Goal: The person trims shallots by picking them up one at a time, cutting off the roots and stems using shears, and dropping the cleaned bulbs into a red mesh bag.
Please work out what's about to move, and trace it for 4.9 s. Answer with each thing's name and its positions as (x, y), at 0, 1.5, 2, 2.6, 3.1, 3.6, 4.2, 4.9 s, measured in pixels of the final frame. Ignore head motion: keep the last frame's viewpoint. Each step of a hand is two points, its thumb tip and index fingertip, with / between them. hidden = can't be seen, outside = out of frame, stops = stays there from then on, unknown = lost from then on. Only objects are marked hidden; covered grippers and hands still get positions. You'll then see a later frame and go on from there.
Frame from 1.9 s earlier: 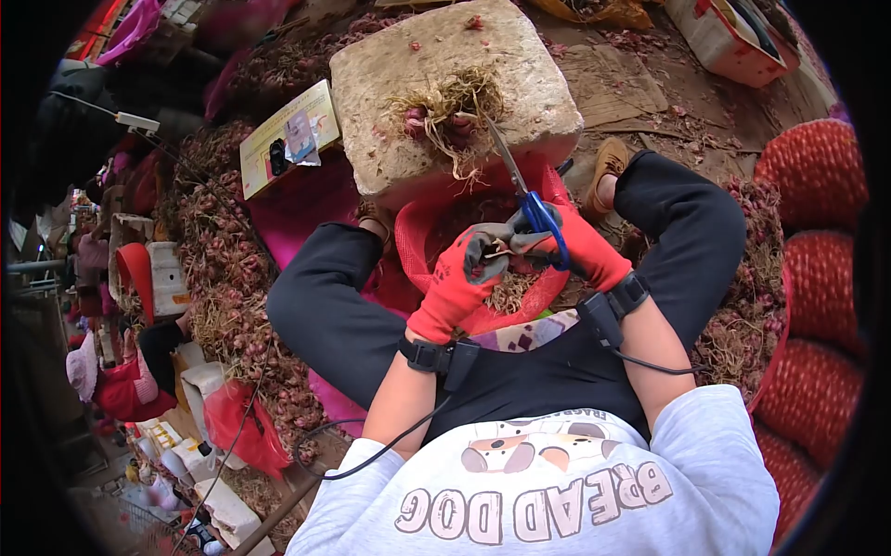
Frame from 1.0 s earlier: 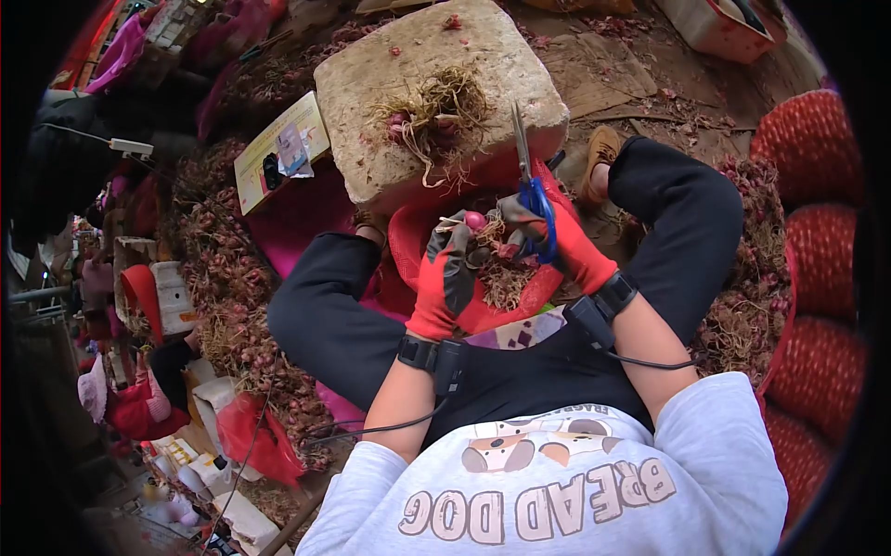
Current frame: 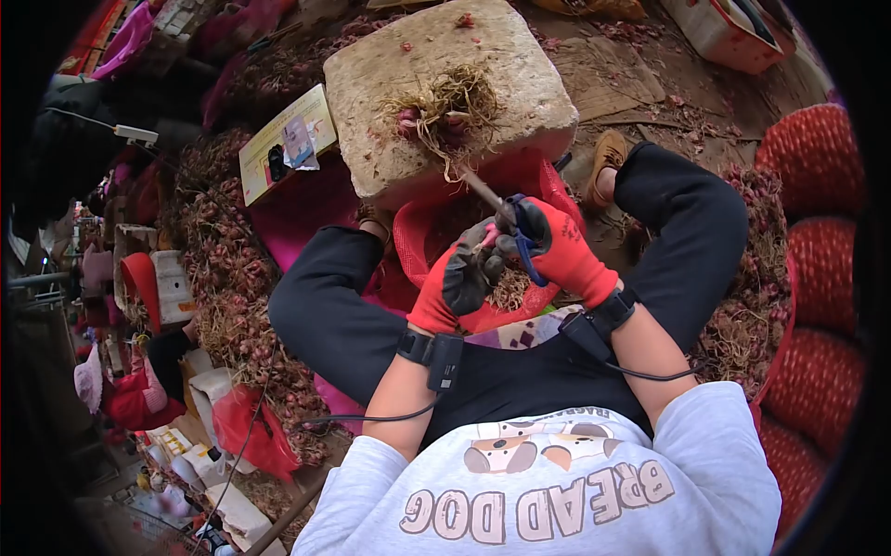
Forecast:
blue-handled shears: (510, 218) (535, 199) (539, 260) (545, 261) (538, 260) (550, 251) (512, 280) (530, 231)
small shallot cluster: (489, 238) (486, 224) (463, 216) (473, 225) (461, 223) (468, 229) (416, 279) (501, 291)
left hand: (468, 238)/(489, 225) (476, 228)/(480, 207) (457, 226)/(457, 205) (472, 235)/(467, 208) (466, 236)/(458, 208) (476, 240)/(462, 206) (420, 283)/(397, 249) (509, 297)/(492, 262)
right hand: (505, 244)/(507, 215) (525, 225)/(518, 217) (532, 280)/(547, 267) (537, 286)/(547, 272) (537, 285)/(552, 262) (542, 276)/(559, 267) (504, 313)/(517, 294) (519, 274)/(503, 267)

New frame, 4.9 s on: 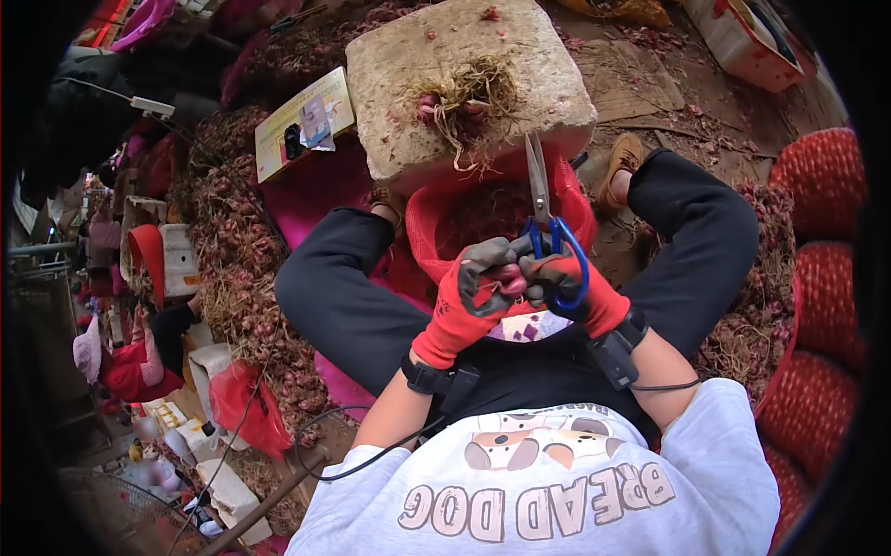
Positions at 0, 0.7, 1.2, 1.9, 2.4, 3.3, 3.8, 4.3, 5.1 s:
blue-handled shears: (543, 222) (578, 197) (524, 144) (508, 109) (475, 139) (478, 124) (467, 126) (461, 131) (457, 136)
small shallot cluster: (510, 279) (300, 360) hidden hidden hidden hidden hidden hidden hidden
shallot bunch with tangled dry stems: (466, 97) (466, 97) (466, 97) (450, 99) (442, 97) (453, 99) (440, 98) (432, 102) (422, 108)
shallot cluster with roots: (427, 108) (427, 108) (427, 108) (404, 123) (406, 128) (414, 128) (413, 132) (403, 142) (392, 152)
left hand: (517, 287)/(503, 250) (306, 364)/(292, 353) (337, 165)/(328, 146) (412, 136)/(403, 116) (423, 138)/(405, 124) (426, 145)/(419, 125) (424, 149)/(415, 128) (419, 156)/(403, 136) (396, 154)/(395, 144)
right hand: (529, 264)/(513, 256) (565, 216)/(568, 208) (513, 166)/(517, 170) (505, 116)/(504, 127) (476, 152)/(473, 168) (483, 141)/(484, 160) (465, 134)/(486, 154) (487, 157)/(461, 141) (481, 158)/(457, 147)

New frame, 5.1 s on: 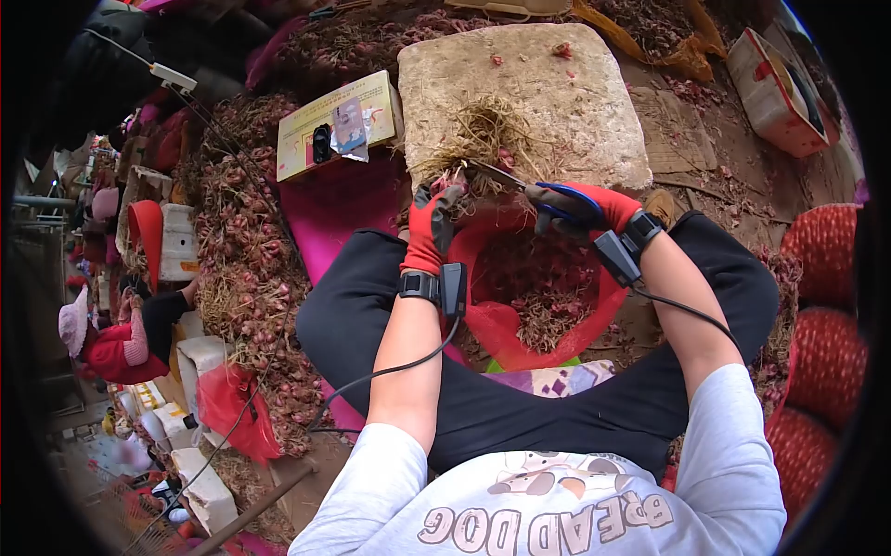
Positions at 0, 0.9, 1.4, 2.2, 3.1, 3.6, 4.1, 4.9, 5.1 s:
blue-handled shears: (530, 188) (529, 186) (535, 188) (574, 266) (583, 277) (602, 272) (609, 258) (610, 255) (598, 264)
shallot cluster with roots: (448, 186) (454, 195) (446, 199) (557, 309) (570, 324) (572, 324) (546, 286) (577, 296) (571, 289)
left hand: (452, 189)/(451, 177) (467, 213)/(459, 194) (446, 202)/(442, 185) (547, 320)/(549, 294) (563, 305)/(570, 298) (564, 322)/(571, 303) (527, 280)/(543, 272) (562, 295)/(570, 289) (560, 294)/(563, 277)
right hand: (552, 217)/(527, 198) (538, 209)/(550, 222) (539, 202)/(570, 221) (572, 287)/(580, 275) (577, 314)/(574, 299) (589, 308)/(579, 294) (591, 287)/(584, 271) (592, 287)/(584, 275) (578, 295)/(577, 275)

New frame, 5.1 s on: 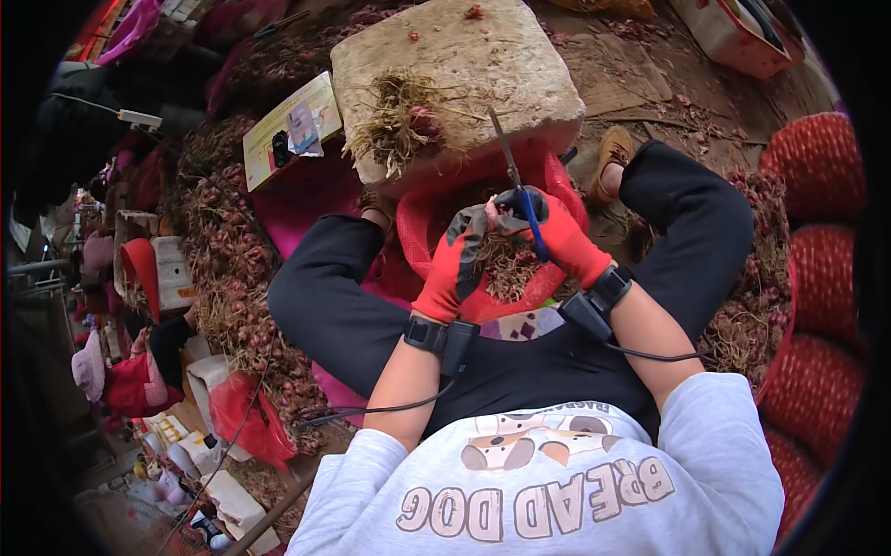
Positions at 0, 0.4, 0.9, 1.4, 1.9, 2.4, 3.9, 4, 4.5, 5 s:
blue-handled shears: (521, 189) (529, 183) (527, 183) (508, 205) (538, 172) (511, 198) (527, 181) (533, 179) (530, 184) (514, 191)
shallot cluster with roots: (494, 217) (501, 223) (493, 218) (494, 226) (499, 227) (497, 231) (503, 222) (504, 223) (464, 199) (487, 212)
left hand: (491, 226)/(493, 211) (502, 246)/(499, 213) (500, 240)/(490, 205) (497, 244)/(499, 213) (491, 244)/(494, 215) (499, 251)/(498, 218) (499, 245)/(497, 209) (499, 246)/(498, 211) (464, 224)/(453, 188) (496, 232)/(478, 195)
right hand: (506, 223)/(503, 205) (517, 212)/(514, 198) (513, 215)/(511, 198) (516, 230)/(512, 201) (535, 196)/(539, 181) (512, 215)/(515, 197) (517, 206)/(518, 190) (520, 207)/(521, 195) (517, 215)/(516, 203) (505, 216)/(510, 195)

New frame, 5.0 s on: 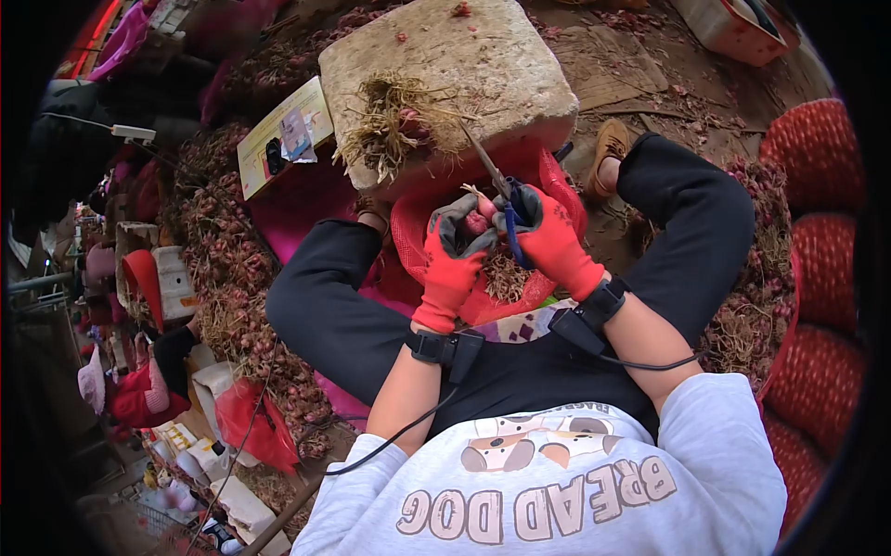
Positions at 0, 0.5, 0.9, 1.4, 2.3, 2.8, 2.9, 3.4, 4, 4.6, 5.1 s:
blue-handled shears: (505, 193) (504, 199) (517, 195) (515, 197) (507, 196) (501, 207) (497, 210) (536, 167) (492, 221) (515, 201) (497, 199)
shallot cluster with roots: (479, 215) (485, 241) (492, 236) (495, 234) (487, 237) (490, 229) (485, 227) (489, 228) (485, 249) (484, 236) (488, 244)
left hand: (489, 236)/(469, 199) (496, 257)/(479, 213) (479, 238)/(476, 211) (483, 238)/(480, 213) (470, 249)/(495, 236) (492, 243)/(502, 237) (491, 237)/(498, 230) (461, 223)/(481, 220) (482, 244)/(492, 241) (476, 220)/(487, 216) (470, 228)/(487, 227)
right hand: (496, 220)/(502, 197) (498, 230)/(498, 213) (505, 230)/(505, 215) (505, 232)/(507, 220) (500, 232)/(496, 219) (498, 225)/(503, 199) (494, 228)/(500, 202) (524, 190)/(521, 180) (490, 239)/(494, 212) (501, 231)/(499, 215) (488, 233)/(490, 220)

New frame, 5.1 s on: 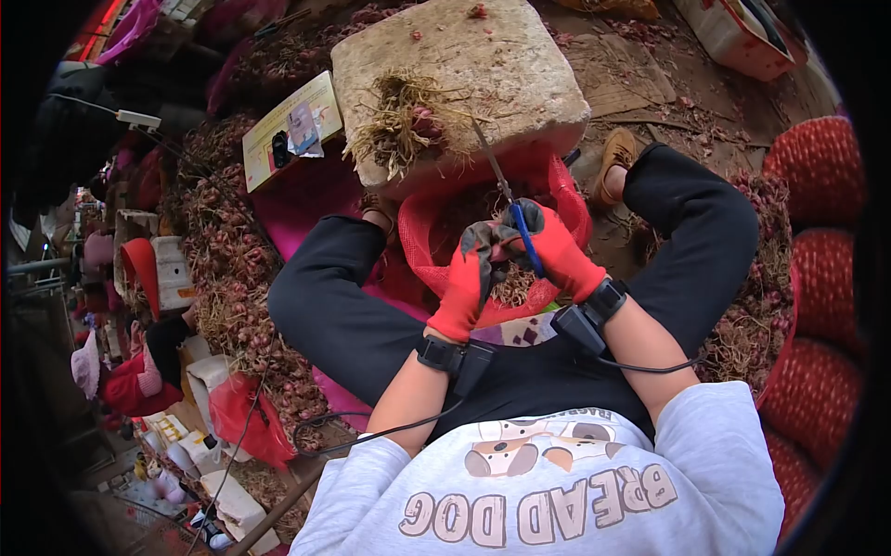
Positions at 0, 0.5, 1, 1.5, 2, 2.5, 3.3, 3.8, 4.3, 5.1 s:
blue-handled shears: (511, 202) (544, 178) (531, 191) (536, 178) (539, 245) (545, 259) (548, 268) (548, 265) (552, 264) (563, 246)
shallot cluster with roots: (498, 246) (487, 223) (494, 242) (480, 234) (452, 226) (468, 230) (470, 232) (470, 231) (474, 230) (465, 220)
left hand: (481, 230)/(497, 230) (464, 218)/(483, 206) (487, 228)/(493, 215) (455, 223)/(474, 223) (435, 216)/(458, 215) (455, 227)/(462, 214) (447, 220)/(467, 222) (459, 227)/(467, 224) (460, 222)/(470, 210) (460, 214)/(458, 205)
right hand: (501, 235)/(502, 222) (533, 205)/(528, 201) (509, 223)/(507, 205) (521, 201)/(519, 206) (547, 273)/(556, 249) (545, 283)/(563, 266) (547, 294)/(563, 284) (545, 288)/(568, 281) (548, 289)/(564, 269) (552, 266)/(572, 271)

